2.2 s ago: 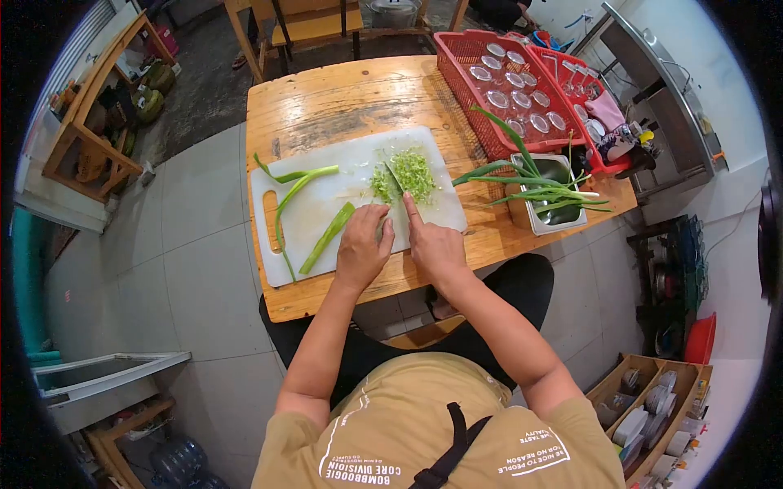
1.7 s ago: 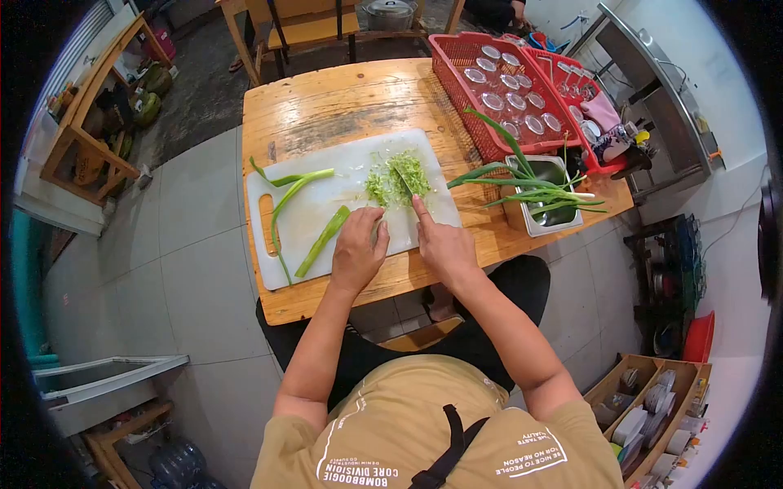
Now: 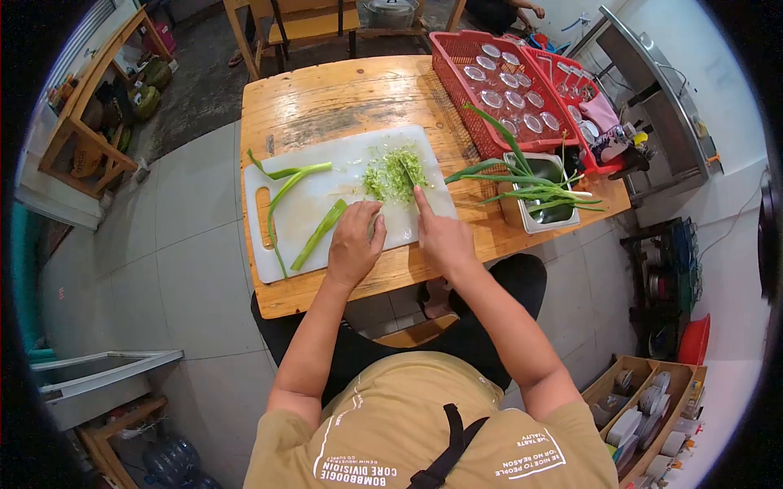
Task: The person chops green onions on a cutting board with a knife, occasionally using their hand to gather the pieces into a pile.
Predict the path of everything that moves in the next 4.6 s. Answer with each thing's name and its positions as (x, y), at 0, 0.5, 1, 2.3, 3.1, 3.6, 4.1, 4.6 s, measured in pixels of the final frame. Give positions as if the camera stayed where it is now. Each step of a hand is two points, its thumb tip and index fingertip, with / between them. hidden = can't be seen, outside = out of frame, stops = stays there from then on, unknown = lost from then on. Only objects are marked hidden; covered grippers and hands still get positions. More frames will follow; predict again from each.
small kitchen knife: (410, 178) (401, 184) (404, 181) (386, 188) (387, 180) (392, 186) (389, 182) (394, 174)
right hand: (420, 219)/(419, 186) (414, 226)/(413, 192) (416, 228)/(415, 191) (404, 232)/(398, 194) (409, 229)/(401, 188) (406, 224)/(403, 190) (403, 228)/(399, 190) (409, 221)/(405, 182)

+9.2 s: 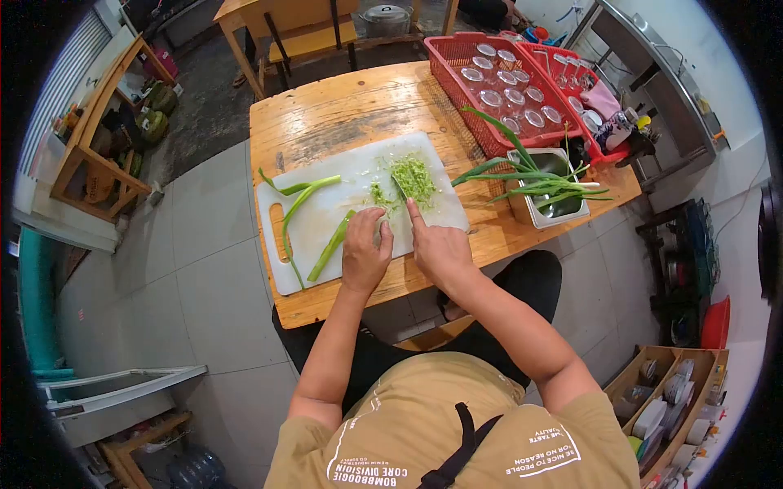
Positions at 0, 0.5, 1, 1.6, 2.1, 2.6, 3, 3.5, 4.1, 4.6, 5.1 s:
small kitchen knife: (401, 192) (395, 195) (384, 197) (385, 198) (388, 200) (379, 203) (378, 193) (378, 184) (389, 182) (396, 192) (397, 190)
left hand: (385, 221)/(382, 209) (382, 221)/(379, 209) (376, 218)/(374, 208) (360, 215)/(360, 208) (348, 215)/(350, 207) (341, 216)/(349, 206) (345, 214)/(349, 206) (353, 213)/(352, 208) (363, 213)/(361, 208) (366, 213)/(364, 209) (371, 214)/(368, 209)
right hand: (421, 239)/(414, 198) (420, 245)/(412, 202) (408, 241)/(400, 203) (411, 244)/(402, 203) (410, 252)/(402, 209) (400, 247)/(392, 209) (393, 237)/(389, 200) (394, 226)/(391, 189) (409, 231)/(402, 191) (416, 236)/(407, 197) (421, 237)/(412, 195)

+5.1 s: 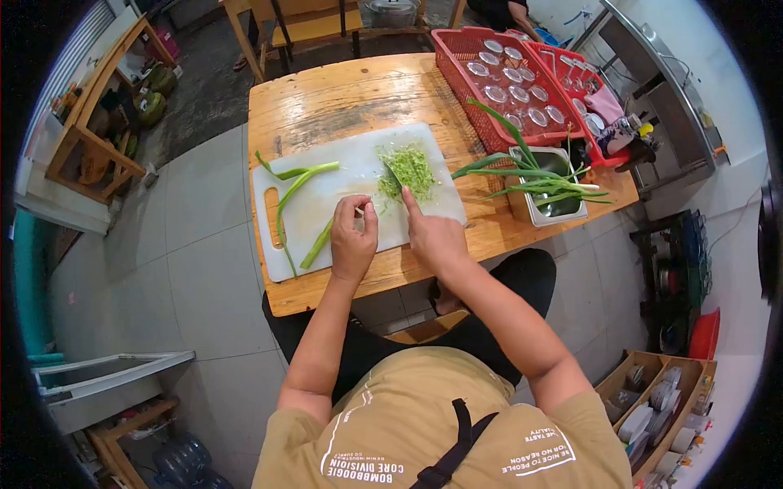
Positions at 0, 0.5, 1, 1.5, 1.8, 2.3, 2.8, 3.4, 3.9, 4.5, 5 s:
small kitchen knife: (396, 180) (395, 182) (392, 185) (396, 183) (389, 179) (388, 189) (388, 180) (383, 189) (380, 181) (387, 177) (396, 170)
right hand: (418, 229)/(411, 185) (413, 229)/(407, 188) (412, 237)/(405, 196) (414, 232)/(408, 189) (411, 234)/(403, 189) (409, 242)/(402, 197) (406, 230)/(399, 185) (407, 242)/(400, 198) (399, 233)/(392, 189) (406, 227)/(400, 183) (412, 217)/(406, 175)

